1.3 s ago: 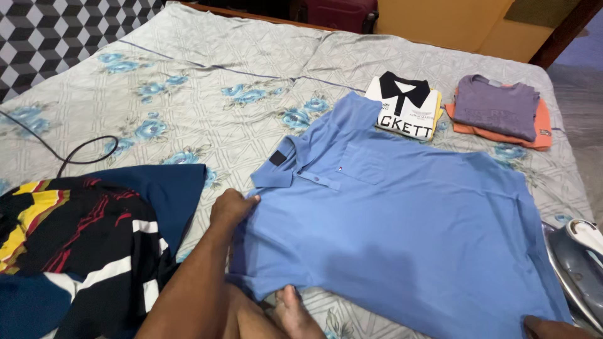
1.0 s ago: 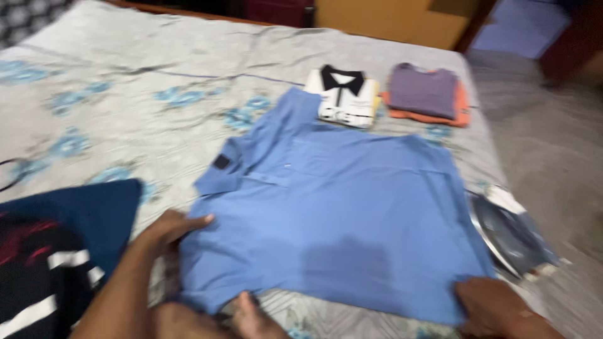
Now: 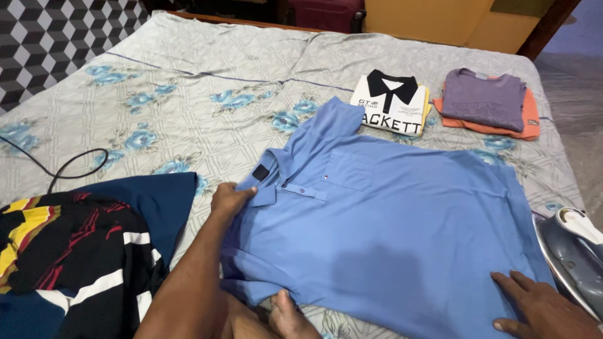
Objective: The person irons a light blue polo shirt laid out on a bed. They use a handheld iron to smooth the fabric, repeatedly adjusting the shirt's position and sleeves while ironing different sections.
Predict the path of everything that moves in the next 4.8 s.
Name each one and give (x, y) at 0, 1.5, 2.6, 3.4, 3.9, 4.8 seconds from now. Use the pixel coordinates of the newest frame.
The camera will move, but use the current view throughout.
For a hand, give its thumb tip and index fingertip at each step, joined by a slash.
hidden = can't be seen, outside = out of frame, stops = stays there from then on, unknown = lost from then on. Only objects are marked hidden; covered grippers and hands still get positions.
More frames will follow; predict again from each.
light blue polo shirt: (382, 221) (365, 206) (365, 206) (363, 207) (360, 213) (360, 213)
grey and white electric iron: (575, 256) (588, 252) outside outside (565, 244) outside
left hand: (255, 187)/(239, 194) (295, 230)/(291, 208) (554, 321)/(553, 276) (523, 208)/(508, 210) outside/(455, 327) (564, 314)/(553, 268)
right hand: (493, 323)/(495, 275) (595, 224)/outside outside outside (560, 226)/(574, 235) outside

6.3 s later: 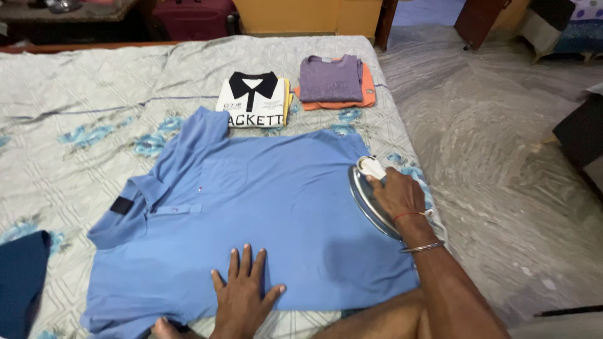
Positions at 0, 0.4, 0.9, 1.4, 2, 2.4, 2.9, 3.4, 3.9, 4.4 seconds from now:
grey and white electric iron: (377, 196) (339, 234) (384, 250) (336, 241) (374, 222) (325, 228) (378, 195) (293, 218) (343, 175) (293, 211)
left hand: (282, 287)/(261, 247) (278, 275)/(256, 243) (260, 272)/(239, 242) (247, 300)/(219, 248) (232, 297)/(201, 246) (243, 277)/(214, 238) (243, 277)/(215, 237) (255, 277)/(229, 232) (257, 281)/(229, 228) (256, 282)/(230, 231)
right hand: (367, 179)/(386, 182) (328, 227)/(347, 222) (367, 242)/(397, 243) (326, 224)/(347, 224) (362, 200)/(387, 211) (318, 212)/(341, 218) (372, 168)/(395, 180) (284, 202)/(310, 204) (334, 150)/(357, 161) (283, 194)/(309, 199)

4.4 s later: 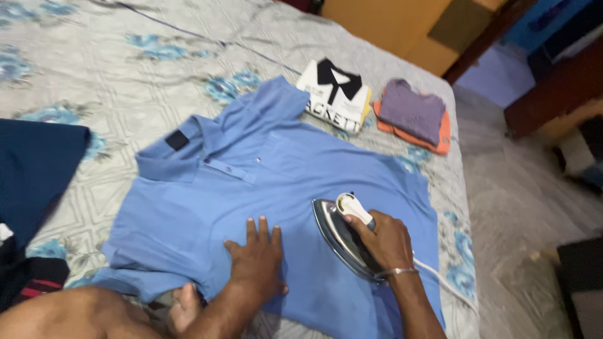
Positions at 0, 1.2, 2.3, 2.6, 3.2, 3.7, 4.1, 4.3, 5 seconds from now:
grey and white electric iron: (351, 235) (401, 270) (322, 229) (393, 270) (330, 250) (344, 287) (437, 321) (427, 320) outside
left hand: (286, 293)/(277, 225) (262, 266)/(254, 219) outside/(301, 304) outside/(296, 312) outside/(304, 326) outside outside/(321, 326) outside/(339, 334) outside/(306, 337)
right hand: (351, 215)/(370, 229) (399, 248)/(412, 264) (316, 211)/(334, 220) (387, 250)/(404, 263) (321, 245)/(341, 244) (335, 288)/(346, 279) (425, 310)/(440, 313) (413, 312)/(425, 310) outside

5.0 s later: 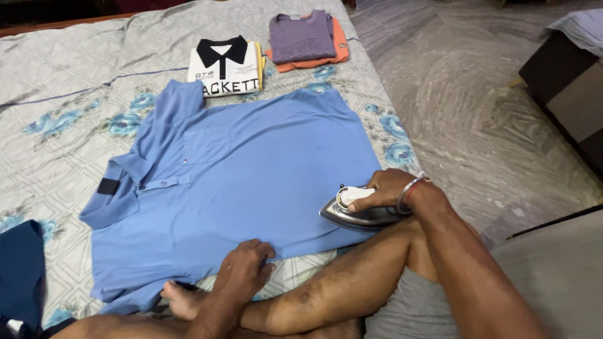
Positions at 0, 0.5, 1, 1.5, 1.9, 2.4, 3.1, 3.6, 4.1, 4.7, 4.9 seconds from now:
light blue polo shirt: (236, 181) (236, 181) (236, 181) (236, 181) (236, 181) (236, 181) (237, 187) (244, 182) (232, 184) (222, 187) (215, 185)
grey and white electric iron: (363, 209) (318, 221) (377, 190) (372, 204) (373, 207) (338, 226) (284, 235) (207, 261) (135, 262) (131, 256) (187, 245)
left hand: (270, 266)/(270, 255) (272, 265)/(271, 256) (326, 262)/(329, 254) (332, 256)/(334, 233) (322, 254)/(308, 221) (288, 261)/(281, 245) (124, 272)/(100, 265) (118, 279)/(104, 283) (93, 288)/(95, 283) (84, 292)/(85, 285) (83, 290)/(86, 284)
right hand: (351, 211)/(373, 203) (306, 222)/(325, 210) (360, 182)/(388, 186) (364, 200)/(381, 191) (367, 206)/(385, 198) (331, 230)/(350, 215) (279, 227)/(288, 216) (192, 254)/(224, 248) (112, 256)/(152, 246) (101, 251)/(142, 236) (164, 236)/(198, 227)

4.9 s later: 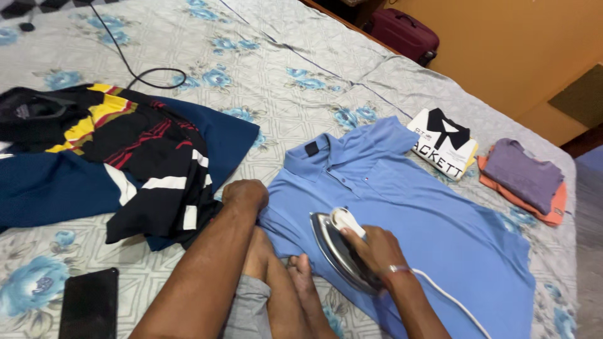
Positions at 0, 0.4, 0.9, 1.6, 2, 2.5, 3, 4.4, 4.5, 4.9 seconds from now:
grey and white electric iron: (346, 250) (359, 263) (306, 200) (358, 243) (349, 225) (339, 206) (336, 208) (455, 273) (475, 292) (463, 298)
left hand: (254, 205)/(253, 201) (264, 206)/(259, 196) (262, 195)/(261, 193) (262, 191)/(260, 185) (297, 188)/(299, 180) (298, 188)/(302, 176) (292, 187)/(297, 173) (301, 189)/(298, 177) (312, 203)/(306, 181) (313, 209)/(303, 174)
right hand: (344, 230)/(360, 244) (358, 242)/(374, 261) (301, 179)/(319, 194) (356, 219)/(370, 237) (349, 200)/(364, 219) (339, 180)/(351, 199) (335, 183)/(348, 202) (458, 248)/(465, 267) (481, 265)/(486, 287) (460, 279)/(467, 294)

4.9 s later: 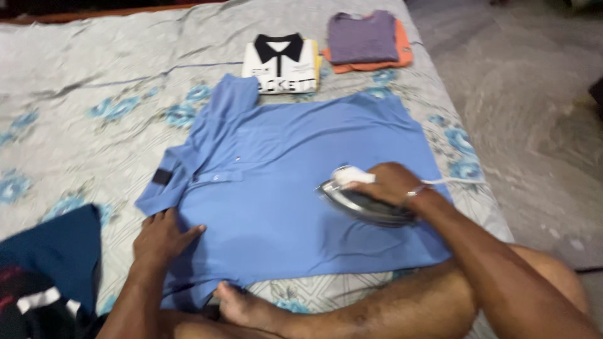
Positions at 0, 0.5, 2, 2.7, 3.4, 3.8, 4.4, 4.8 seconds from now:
grey and white electric iron: (366, 198) (374, 216) (403, 210) (362, 246) (360, 247) (360, 247) (301, 253) (220, 249)
left hand: (204, 229)/(171, 206) (250, 258)/(237, 223) (404, 276)/(399, 270) (317, 284)/(316, 275) (287, 250)/(275, 222) (182, 264)/(166, 237) (156, 247)/(144, 243) (148, 244)/(147, 241)
right hand: (350, 187)/(369, 190) (363, 214)/(378, 206) (386, 199)/(405, 200) (355, 249)/(352, 235) (347, 251)/(347, 236) (349, 245)/(352, 237) (288, 243)/(303, 241) (199, 237)/(227, 234)

